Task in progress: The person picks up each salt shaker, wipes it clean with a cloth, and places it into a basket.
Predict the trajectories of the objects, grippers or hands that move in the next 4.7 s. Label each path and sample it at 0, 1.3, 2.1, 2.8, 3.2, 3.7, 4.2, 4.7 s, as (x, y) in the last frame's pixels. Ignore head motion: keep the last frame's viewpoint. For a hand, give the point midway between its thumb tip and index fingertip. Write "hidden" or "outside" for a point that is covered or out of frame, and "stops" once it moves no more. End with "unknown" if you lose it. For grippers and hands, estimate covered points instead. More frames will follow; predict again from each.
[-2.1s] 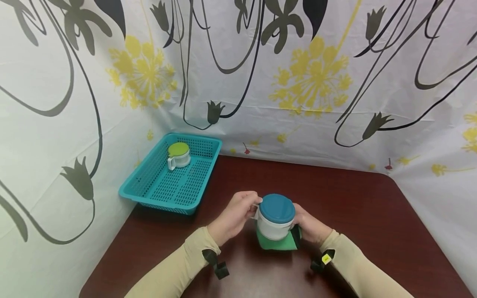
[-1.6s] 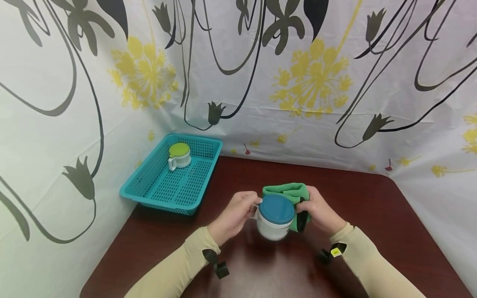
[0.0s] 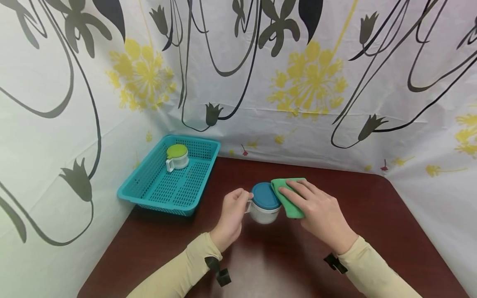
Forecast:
green cleaning cloth: (290, 197) (270, 204) (292, 192) (272, 203) (269, 204) (277, 198) (284, 196) (278, 200)
left hand: (254, 199) (255, 201) (257, 202) (265, 200) (263, 199) (259, 207) stops
right hand: (294, 198) (272, 207) (295, 193) (277, 205) (273, 206) (280, 201) (289, 196) (282, 202)

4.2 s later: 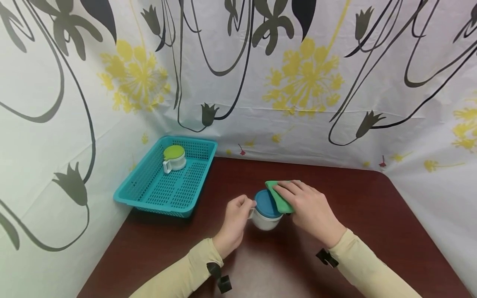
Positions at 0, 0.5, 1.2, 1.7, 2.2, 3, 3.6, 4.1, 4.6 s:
white salt shaker with blue lid: (266, 210) (266, 212) (264, 209) (262, 191) (237, 167) (191, 150) (180, 157) (185, 164) (188, 167)
green cleaning cloth: (282, 195) (276, 200) (274, 203) (289, 191) (314, 192) (347, 201) (354, 204) (349, 209) (346, 209)
left hand: (256, 207) (256, 206) (259, 200) (252, 187) (223, 164) (175, 150) (169, 155) (175, 159) (180, 161)
right hand: (287, 196) (279, 202) (276, 207) (293, 193) (318, 194) (357, 203) (364, 206) (359, 210) (356, 209)

